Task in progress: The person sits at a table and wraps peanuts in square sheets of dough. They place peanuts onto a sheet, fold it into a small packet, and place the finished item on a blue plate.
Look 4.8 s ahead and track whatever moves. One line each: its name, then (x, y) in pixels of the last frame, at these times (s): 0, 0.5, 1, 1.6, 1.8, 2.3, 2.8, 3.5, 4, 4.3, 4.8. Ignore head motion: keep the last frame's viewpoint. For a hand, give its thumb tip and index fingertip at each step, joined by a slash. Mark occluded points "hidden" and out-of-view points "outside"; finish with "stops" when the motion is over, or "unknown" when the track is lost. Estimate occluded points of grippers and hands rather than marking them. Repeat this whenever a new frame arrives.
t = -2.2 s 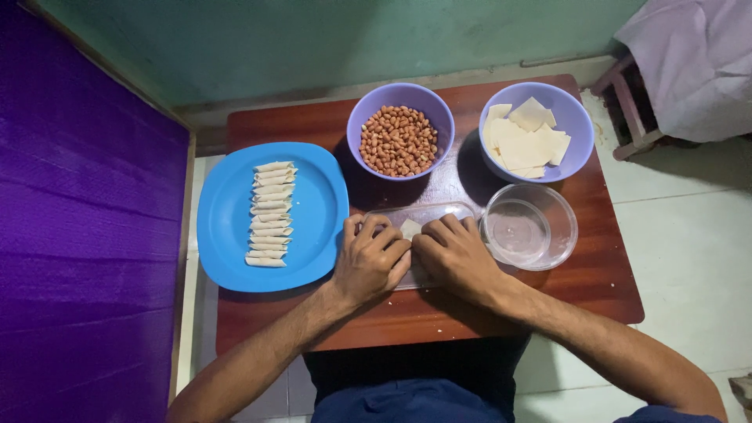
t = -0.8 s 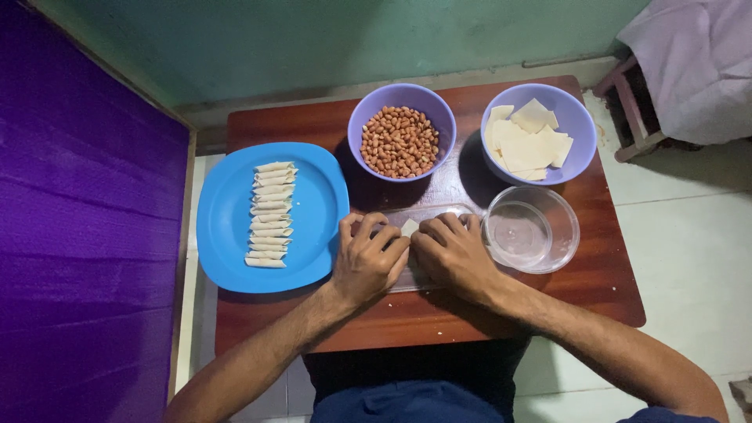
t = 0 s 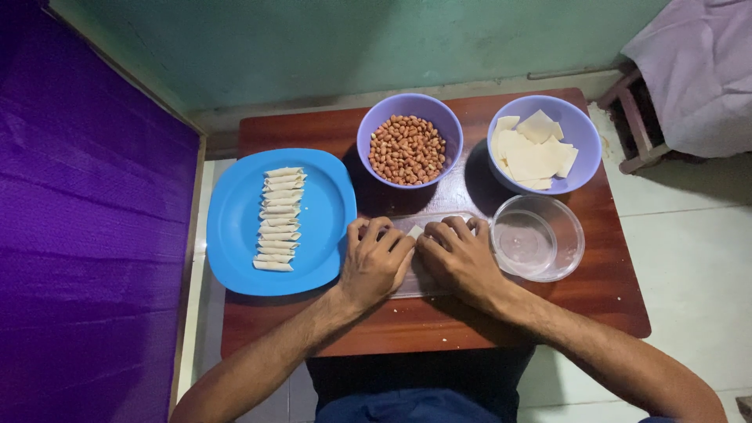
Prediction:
pale dough wrapper: (415, 234) (415, 233) (414, 231) (406, 216) (399, 212) (391, 217) stops
left hand: (412, 247)/(411, 244) (410, 243)/(410, 243) (408, 245)/(408, 242) (414, 237)/(418, 235) (402, 232)/(412, 228) (399, 227)/(407, 224) (399, 226)/(406, 219) (397, 220)/(400, 221) (401, 227)/(403, 219) (400, 224)/(399, 222) (398, 222)/(400, 218)
right hand: (425, 252)/(418, 241) (424, 247)/(418, 238) (427, 247)/(423, 247) (424, 225)/(423, 225) (411, 219)/(414, 227) (408, 223)/(409, 228) (406, 227)/(407, 229) (405, 226)/(403, 224) (410, 221)/(408, 227) (402, 218)/(404, 223) (409, 217)/(404, 223)

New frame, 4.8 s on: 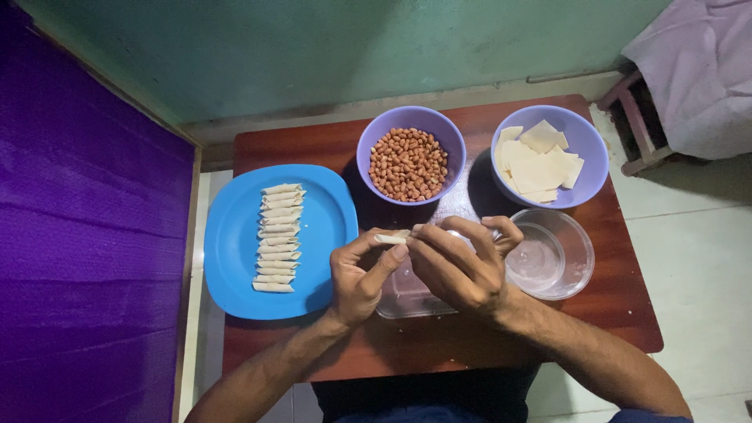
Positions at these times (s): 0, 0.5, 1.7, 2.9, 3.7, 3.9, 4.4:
right hand: (417, 242)/(412, 249) (413, 243)/(411, 248) (504, 275)/(513, 260) (437, 275)/(430, 269) (436, 270)/(431, 269) stops

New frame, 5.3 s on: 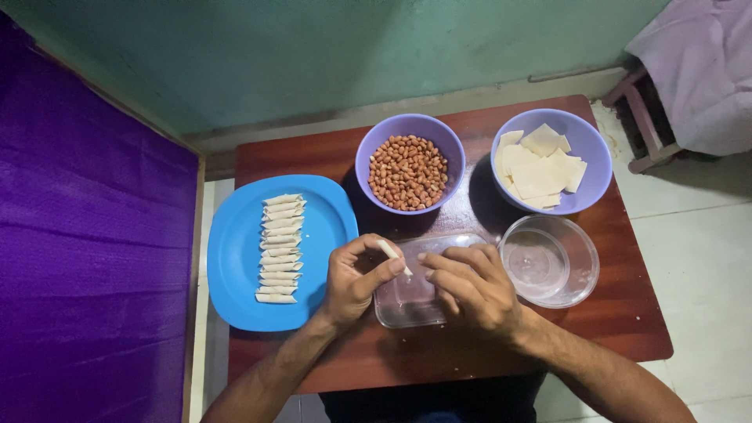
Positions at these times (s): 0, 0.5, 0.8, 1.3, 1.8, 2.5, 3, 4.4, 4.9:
left hand: (405, 260)/(398, 256) (406, 262)/(404, 260) (411, 268)/(410, 262) (415, 271)/(412, 265) (414, 271)/(411, 266) (413, 268)/(408, 265) (410, 269)/(407, 268) (412, 266)/(410, 259) (420, 273)/(414, 261)
right hand: (438, 293)/(424, 275) (440, 278)/(433, 270) (441, 309)/(435, 286) (435, 287)/(428, 283) (436, 296)/(426, 289) (444, 302)/(431, 277) (433, 279)/(427, 266) (435, 274)/(432, 257) (424, 274)/(423, 266)

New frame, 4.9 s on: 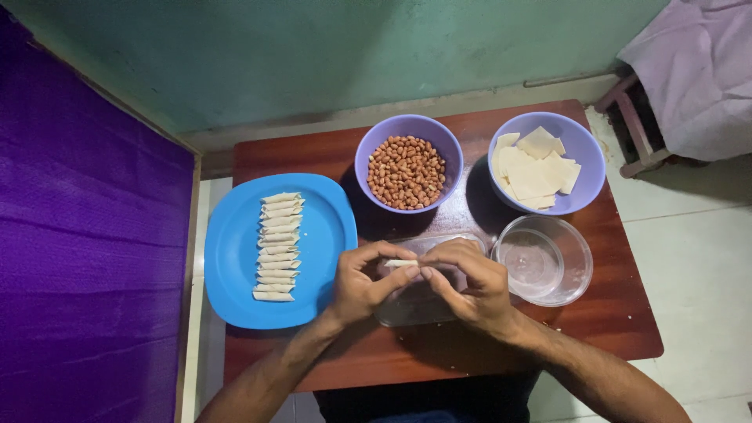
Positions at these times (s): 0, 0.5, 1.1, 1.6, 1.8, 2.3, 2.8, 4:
pale dough wrapper: (404, 263) (419, 270) (421, 266) (417, 268) (420, 268) (421, 268) (412, 265) (409, 268)
left hand: (419, 270)/(413, 258) (418, 275)/(414, 273) (417, 272)/(416, 273) (422, 274)/(409, 254) (421, 273)/(409, 259) (416, 285)/(422, 287) (420, 277)/(402, 241) (415, 269)/(413, 261)

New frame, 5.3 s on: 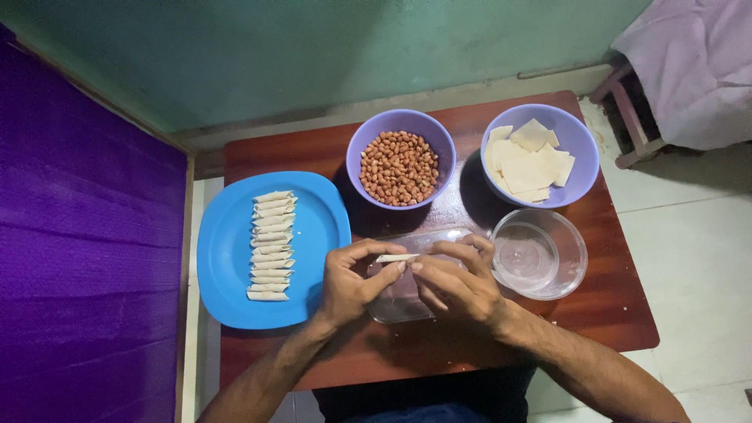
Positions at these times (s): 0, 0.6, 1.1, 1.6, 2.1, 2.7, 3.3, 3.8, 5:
left hand: (406, 266)/(403, 251) (405, 265)/(403, 245) (402, 268)/(387, 230) (404, 267)/(390, 232) (398, 262)/(388, 231) (400, 262)/(390, 231) (403, 264)/(385, 228) (405, 264)/(386, 229) (408, 260)/(393, 236)
right hand: (420, 270)/(412, 269) (418, 271)/(407, 267) (421, 277)/(410, 265) (421, 264)/(414, 260) (486, 254)/(503, 236) (488, 289)/(502, 262) (421, 305)/(430, 286) (422, 291)/(421, 285) (426, 271)/(403, 245)

